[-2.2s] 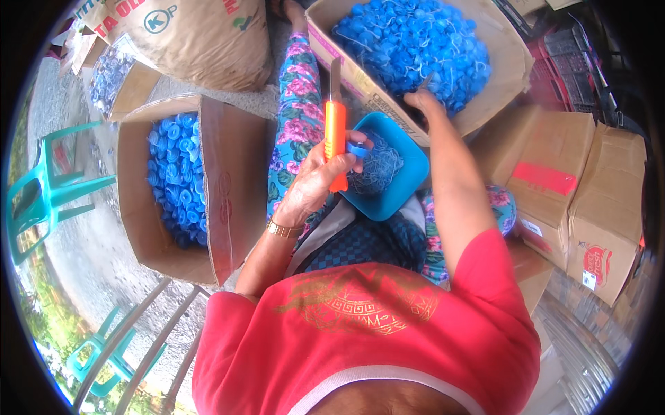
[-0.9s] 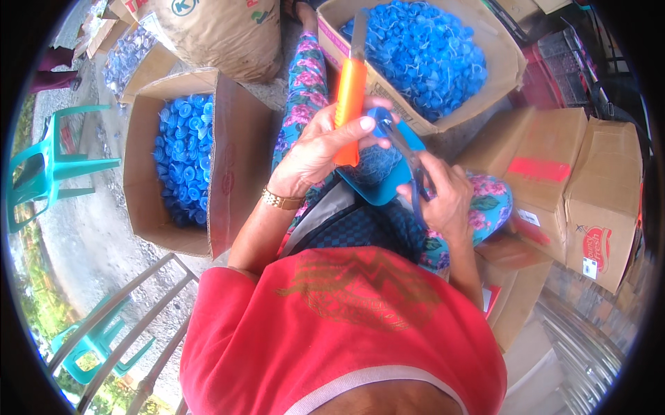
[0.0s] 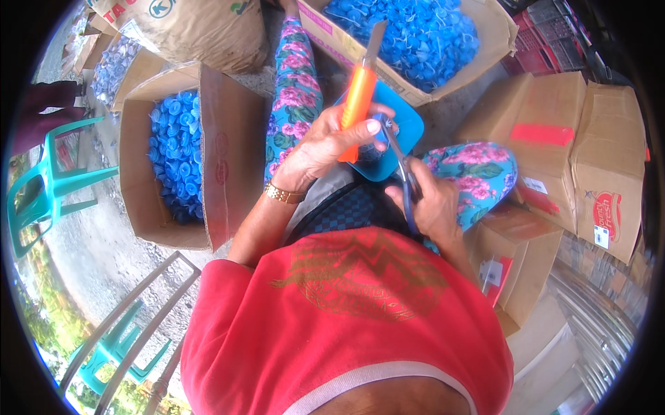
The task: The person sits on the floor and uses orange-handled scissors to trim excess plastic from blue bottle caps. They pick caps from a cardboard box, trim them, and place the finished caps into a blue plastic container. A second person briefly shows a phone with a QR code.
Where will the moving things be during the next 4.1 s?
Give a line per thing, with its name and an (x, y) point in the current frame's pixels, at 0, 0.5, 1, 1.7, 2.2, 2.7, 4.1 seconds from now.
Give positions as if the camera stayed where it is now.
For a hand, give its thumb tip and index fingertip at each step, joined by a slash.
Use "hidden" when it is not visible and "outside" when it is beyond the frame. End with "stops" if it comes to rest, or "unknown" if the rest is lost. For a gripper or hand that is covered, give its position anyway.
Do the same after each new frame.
orange utility knife: (359, 98) (360, 95) (364, 97) (346, 93) (338, 90) (335, 96) (356, 84)
blue-handled scissors: (403, 171) (401, 174) (400, 172) (420, 161) (423, 158) (422, 78) (426, 146)
blue bottle cap: (378, 127) (377, 128) (378, 129) (384, 116) (370, 107) (365, 115) (373, 128)
left hand: (382, 125)/(391, 114) (380, 128)/(388, 118) (383, 131)/(387, 117) (373, 108)/(373, 106) (370, 109)/(373, 89) (363, 111)/(368, 98) (376, 114)/(378, 109)
right hand: (387, 191)/(408, 164) (387, 188)/(407, 170) (385, 187)/(406, 167) (396, 165)/(410, 146) (396, 164)/(413, 142) (416, 92)/(431, 77) (396, 157)/(416, 132)

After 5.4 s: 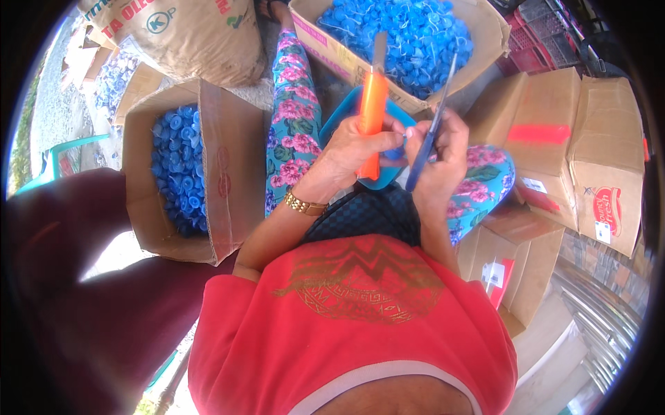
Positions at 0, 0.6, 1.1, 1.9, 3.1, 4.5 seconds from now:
orange utility knife: (373, 108) (381, 114) (384, 116) (365, 93) (377, 105) (272, 85)
blue-handled scissors: (431, 130) (430, 137) (425, 133) (399, 178) (395, 183) (399, 175)
blue bottle cap: (394, 148) (395, 156) (395, 159) (381, 135) (377, 139) hidden
left hand: (401, 137)/(401, 128) (405, 140)/(404, 136) (404, 138)/(406, 139) (382, 129)/(380, 126) (376, 135)/(371, 130) (296, 110)/(296, 102)
right hand: (406, 132)/(433, 110) (406, 136)/(434, 114) (405, 136)/(432, 115) (376, 187)/(396, 168) (376, 191)/(396, 178) (391, 191)/(404, 166)

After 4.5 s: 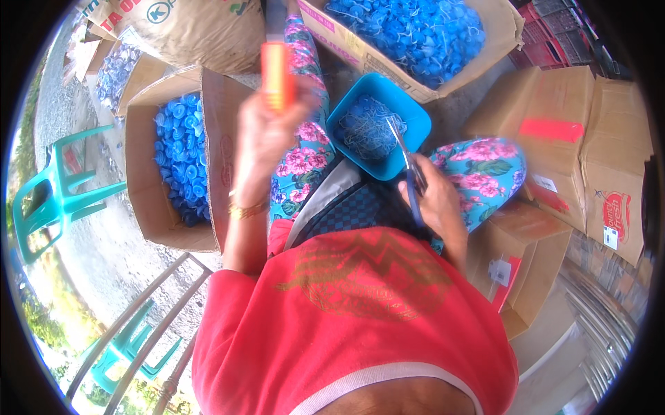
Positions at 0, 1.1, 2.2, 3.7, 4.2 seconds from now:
orange utility knife: (276, 73) (305, 84) (333, 76) (357, 104) (377, 101)
blue-handled scissors: (408, 166) hidden (420, 48) stops
blue bottle cap: hidden hidden (410, 56) (375, 112) hidden
left hand: (302, 98)/(301, 90) (330, 94)/(322, 91) (357, 81)/(366, 74) (372, 117)/(376, 111) (386, 127)/(386, 118)
right hand: (400, 183)/(413, 157) (404, 49)/(400, 45) (411, 64)/(414, 48) (382, 117)/(385, 107) (388, 114)/(391, 102)

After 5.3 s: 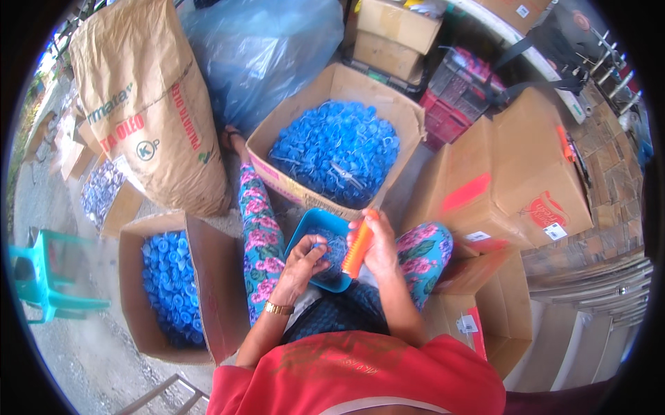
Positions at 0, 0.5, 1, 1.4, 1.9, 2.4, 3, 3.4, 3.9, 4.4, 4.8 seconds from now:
orange utility knife: (361, 243) (354, 253) (365, 246) (361, 250) (362, 258) (356, 266) (352, 270) (353, 262) (348, 263) (350, 263) (343, 246)
blue bottle cap: (317, 247) (326, 237) (348, 225) (331, 231) (322, 230) (313, 233) (317, 241) (321, 234) (314, 230) (314, 229) (320, 232)
left hand: (324, 246)/(325, 243) (332, 244)/(336, 221) (318, 233)/(325, 231) (328, 225)/(337, 221) (317, 221)/(327, 223) (311, 236)/(317, 213) (317, 246)/(319, 211) (322, 237)/(326, 234) (322, 228)/(322, 227) (321, 228)/(320, 227) (315, 223)/(321, 232)
right hand: (370, 216)/(366, 214) (338, 232)/(332, 230) (350, 222)/(353, 216) (342, 235)/(344, 221) (349, 238)/(341, 233) (356, 242)/(332, 239) (358, 243)/(331, 232) (356, 240)/(340, 224) (346, 239)/(334, 222) (341, 242)/(329, 224) (336, 244)/(330, 222)

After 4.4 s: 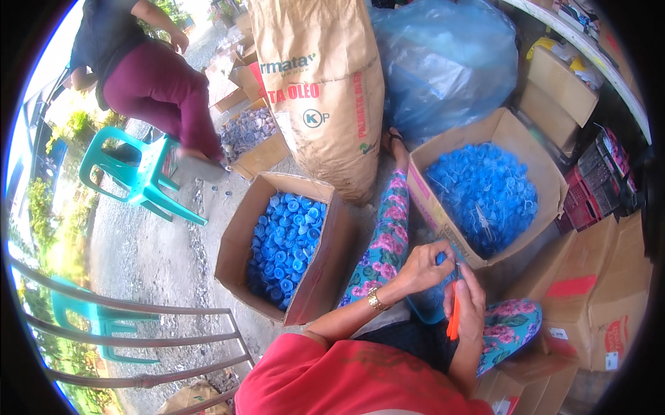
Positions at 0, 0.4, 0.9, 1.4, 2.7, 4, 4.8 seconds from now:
orange utility knife: (455, 303) (458, 285) (463, 283) (470, 295) (487, 311) (477, 289) (450, 310)
blue bottle cap: (442, 258) (447, 264) (453, 273) (453, 282) (311, 212) hidden hidden
left hand: (447, 260)/(446, 259) (447, 254)/(446, 264) (453, 261)/(454, 269) (456, 269)/(454, 282) (304, 211)/(333, 205) (443, 282)/(442, 274) (445, 289)/(446, 265)
right hand: (459, 281)/(456, 261) (453, 280)/(459, 259) (461, 284)/(465, 262) (463, 292)/(477, 268) (492, 282)/(492, 270) (462, 280)/(464, 283) (465, 289)/(449, 273)

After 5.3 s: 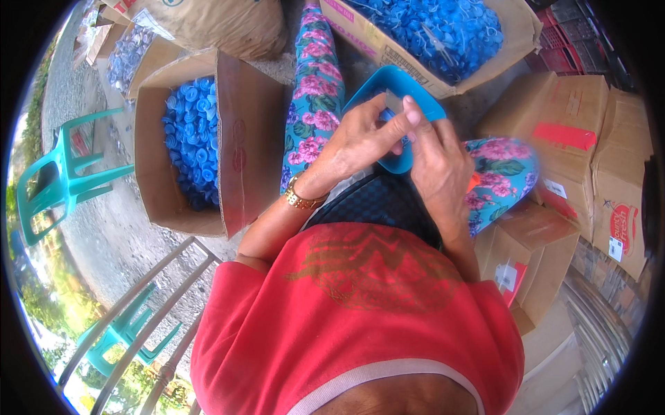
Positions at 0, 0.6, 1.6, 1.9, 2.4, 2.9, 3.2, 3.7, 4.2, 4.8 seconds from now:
orange utility knife: (436, 143) (445, 149) (476, 127) (460, 129) (483, 151) (468, 192) (443, 194) (448, 191) (445, 171) (445, 155)
left hand: (410, 117)/(408, 118) (410, 118)/(405, 128) (395, 126)/(395, 123) (400, 134)/(390, 130) (396, 122)/(399, 108) (195, 100)/(186, 90) (239, 71)/(229, 52) outside (366, 3)/(364, 1) (376, 1)/outside
right hand: (418, 134)/(408, 102) (421, 136)/(432, 102) (475, 127)/(473, 110) (462, 130)/(458, 113) (486, 154)/(485, 130) (492, 162)/(465, 143) (468, 163)/(436, 150) (472, 163)/(442, 151) (464, 144)/(437, 140) (463, 127)/(437, 124)

